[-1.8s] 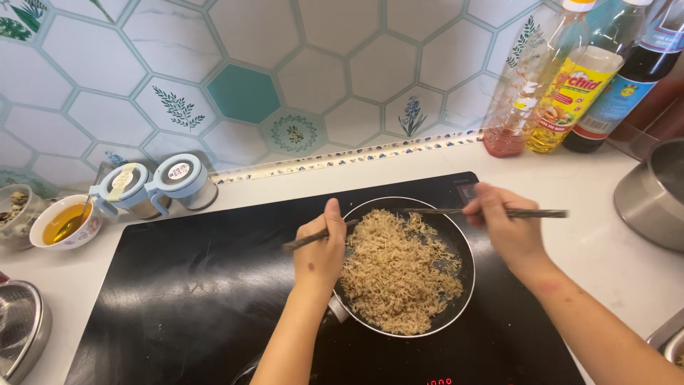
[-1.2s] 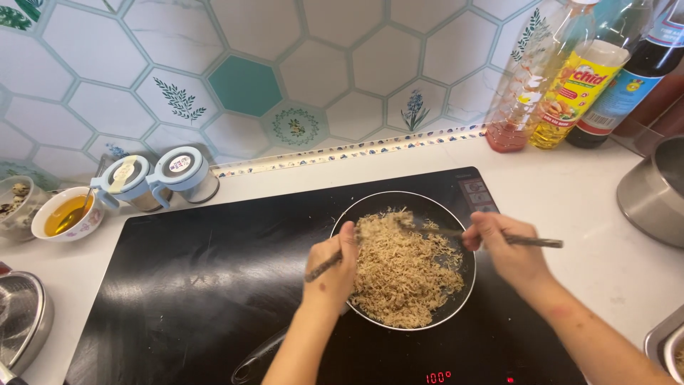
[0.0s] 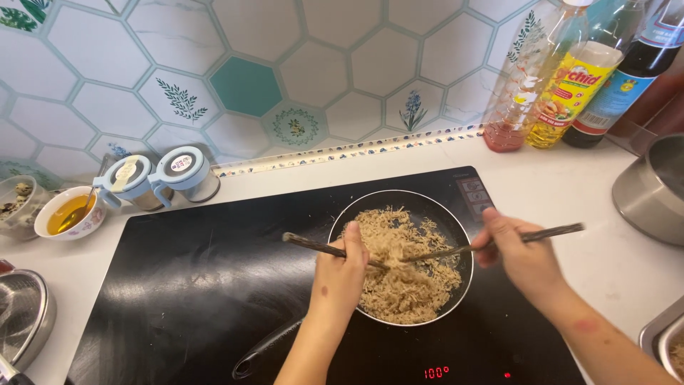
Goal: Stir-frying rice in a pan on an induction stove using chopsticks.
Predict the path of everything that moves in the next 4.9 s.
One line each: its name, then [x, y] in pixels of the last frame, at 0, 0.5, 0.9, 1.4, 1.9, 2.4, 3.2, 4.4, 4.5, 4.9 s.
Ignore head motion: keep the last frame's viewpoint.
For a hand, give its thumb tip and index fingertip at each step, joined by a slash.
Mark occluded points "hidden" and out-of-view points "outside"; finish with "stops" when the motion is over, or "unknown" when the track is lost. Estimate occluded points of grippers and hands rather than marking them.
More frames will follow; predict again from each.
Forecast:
dark wooden chopstick: [337, 251] [339, 252] [346, 260] [308, 244] [304, 234] [300, 229] [348, 237] [325, 250] [305, 248] [328, 249]
dark wooden chopstick: [493, 244] [493, 241] [487, 255] [517, 231] [537, 215] [513, 211] [465, 223] [501, 233] [533, 228] [497, 240]
left hand: [355, 226]/[360, 268] [356, 226]/[359, 269] [360, 236]/[361, 281] [322, 219]/[322, 261] [317, 202]/[324, 247] [317, 195]/[334, 238] [361, 207]/[364, 240] [344, 221]/[351, 263] [324, 217]/[334, 261] [353, 224]/[359, 267]
right hand: [493, 214]/[481, 243] [493, 209]/[485, 242] [478, 219]/[480, 255] [513, 195]/[509, 228] [539, 180]/[526, 213] [518, 179]/[501, 210] [467, 200]/[456, 219] [508, 203]/[493, 235] [541, 190]/[524, 227] [503, 210]/[490, 241]

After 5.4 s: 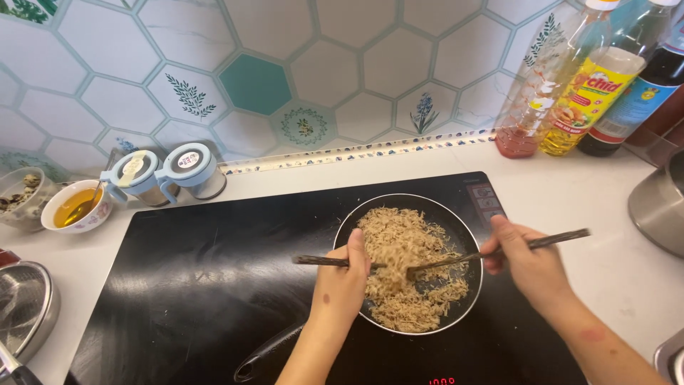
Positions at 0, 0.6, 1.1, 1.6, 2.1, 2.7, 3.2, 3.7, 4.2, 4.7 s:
dark wooden chopstick: [341, 262] [341, 258] [344, 238] [350, 239] [346, 256] [344, 261] [368, 257] [491, 242] [474, 223] [439, 241]
dark wooden chopstick: [498, 251] [497, 246] [479, 230] [469, 225] [489, 243] [506, 252] [509, 255] [515, 248] [487, 232] [450, 250]
black frying pan of rice: [408, 264] [408, 264] [408, 264] [408, 264] [408, 264] [408, 264] [408, 264] [408, 264] [407, 256] [396, 241]
left hand: [358, 232]/[359, 278] [359, 226]/[365, 269] [356, 209]/[366, 238] [367, 209]/[366, 242] [360, 225]/[366, 268] [363, 231]/[366, 276] [384, 236]/[380, 283] [349, 287]/[328, 268] [331, 313]/[313, 299] [334, 305]/[317, 298]
right hand: [503, 221]/[491, 250] [502, 220]/[487, 244] [476, 209]/[464, 228] [465, 205]/[456, 225] [487, 218]/[475, 244] [508, 223]/[493, 252] [500, 227]/[490, 254] [480, 245]/[485, 248] [460, 228]/[465, 228] [433, 247]/[437, 247]

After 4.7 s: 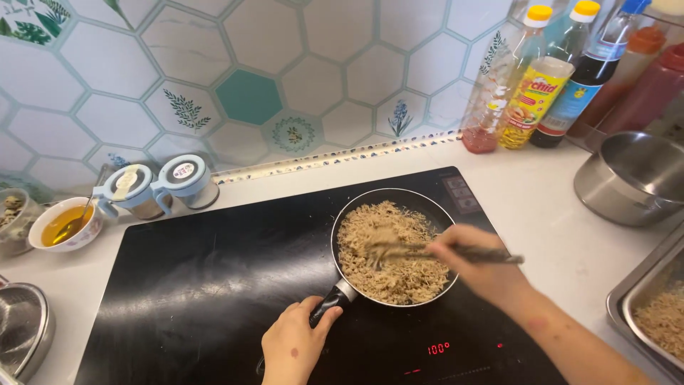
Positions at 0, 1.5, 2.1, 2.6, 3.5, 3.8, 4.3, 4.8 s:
dark wooden chopstick: [438, 248] [448, 254] [440, 270] [469, 267] [460, 305] [502, 252] [470, 277] [442, 258]
dark wooden chopstick: [449, 257] [460, 264] [455, 281] [485, 280] [481, 317] [517, 264] [483, 286] [460, 270]
black frying pan of rice: [398, 247] [408, 271] [409, 271] [405, 269] [410, 270] stops
left hand: [338, 308]/[321, 302] [337, 328]/[320, 319] [340, 331]/[321, 318] [336, 325]/[320, 317] [342, 331]/[325, 320] stops
right hand: [433, 254]/[437, 253] [442, 254]/[440, 255] [429, 272]/[436, 275] [460, 267]/[463, 267] [453, 311]/[458, 310] [490, 253]/[494, 253] [462, 280]/[464, 278] [433, 257]/[432, 262]

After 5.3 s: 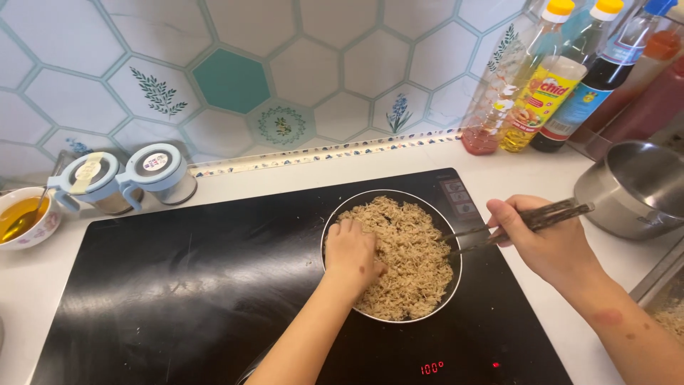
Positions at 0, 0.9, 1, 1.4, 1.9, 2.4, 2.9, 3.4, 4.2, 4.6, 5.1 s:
dark wooden chopstick: [509, 220] [463, 200] [438, 201] [391, 224] [454, 228] [471, 221] [450, 242] [428, 254] [409, 239] [474, 207] [440, 225]
dark wooden chopstick: [522, 230] [473, 208] [448, 208] [402, 233] [470, 236] [484, 227] [462, 248] [443, 262] [424, 245] [483, 213] [451, 230]
left hand: [388, 271]/[367, 240] [323, 321]/[299, 312] [321, 334]/[296, 322] [317, 323]/[302, 321] stops
right hand: [493, 206]/[493, 226] [453, 194]/[449, 203] [430, 199]/[432, 203] [383, 222]/[388, 230] [444, 224]/[442, 233] [460, 223]/[462, 226] [445, 246]/[445, 249] [423, 253]/[421, 260] [400, 243]/[402, 247] [457, 201]/[461, 212] [428, 230]/[430, 231]

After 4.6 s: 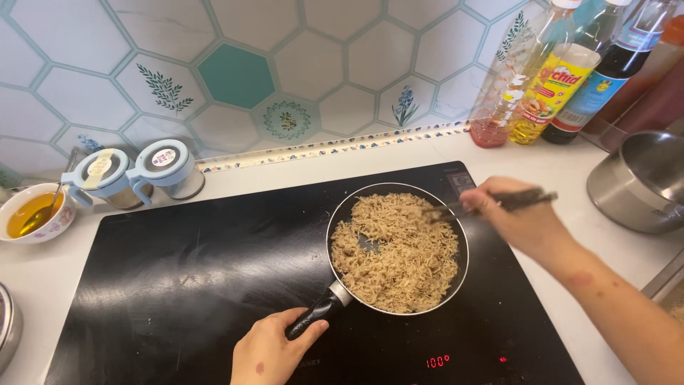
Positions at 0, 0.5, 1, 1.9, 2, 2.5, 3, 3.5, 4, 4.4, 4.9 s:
dark wooden chopstick: [484, 202] [449, 220] [488, 242] [471, 256] [465, 234] [478, 238] [453, 222] [422, 231] [428, 205] [422, 218] [463, 196]
dark wooden chopstick: [494, 209] [461, 226] [503, 252] [484, 257] [478, 236] [493, 243] [467, 229] [432, 239] [439, 210] [436, 223] [471, 201]
right hand: [467, 197]/[471, 208] [437, 226]/[440, 227] [474, 229]/[477, 248] [462, 264]/[464, 263] [461, 237]/[463, 238] [472, 236]/[468, 242] [439, 225]/[446, 227] [406, 229]/[414, 236] [412, 199]/[418, 212] [411, 217]/[413, 220] [447, 196]/[449, 197]

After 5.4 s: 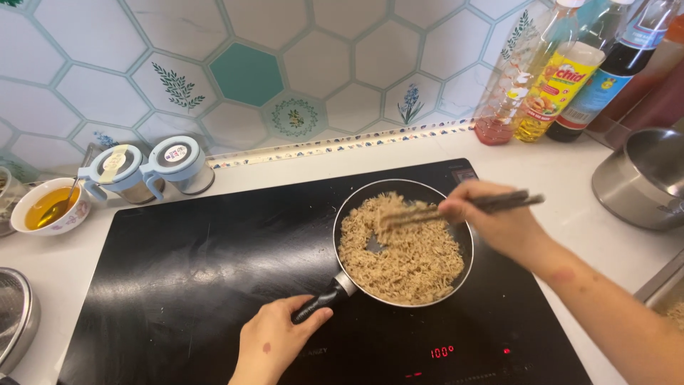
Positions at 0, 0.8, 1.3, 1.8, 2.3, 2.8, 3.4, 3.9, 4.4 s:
dark wooden chopstick: [454, 206] [457, 198] [446, 255] [432, 203] [382, 204] [349, 234] [350, 229] [346, 225] [345, 227]
dark wooden chopstick: [466, 212] [470, 204] [461, 258] [443, 207] [479, 197] [474, 224] [499, 217] [494, 218] [489, 214]
left hand: [328, 313]/[314, 307] [322, 307]/[310, 299] [323, 307]/[311, 300] [330, 285]/[313, 269] [381, 217]/[380, 217] [364, 207]/[365, 244] [364, 203]/[366, 243] [362, 200]/[365, 242] [357, 199]/[361, 238]
right hand: [444, 208]/[447, 211] [446, 201]/[449, 202] [434, 266]/[439, 263] [422, 206]/[424, 205] [453, 189]/[452, 189] [462, 202]/[455, 228] [497, 185]/[484, 219] [498, 184]/[485, 217] [485, 183]/[477, 215]

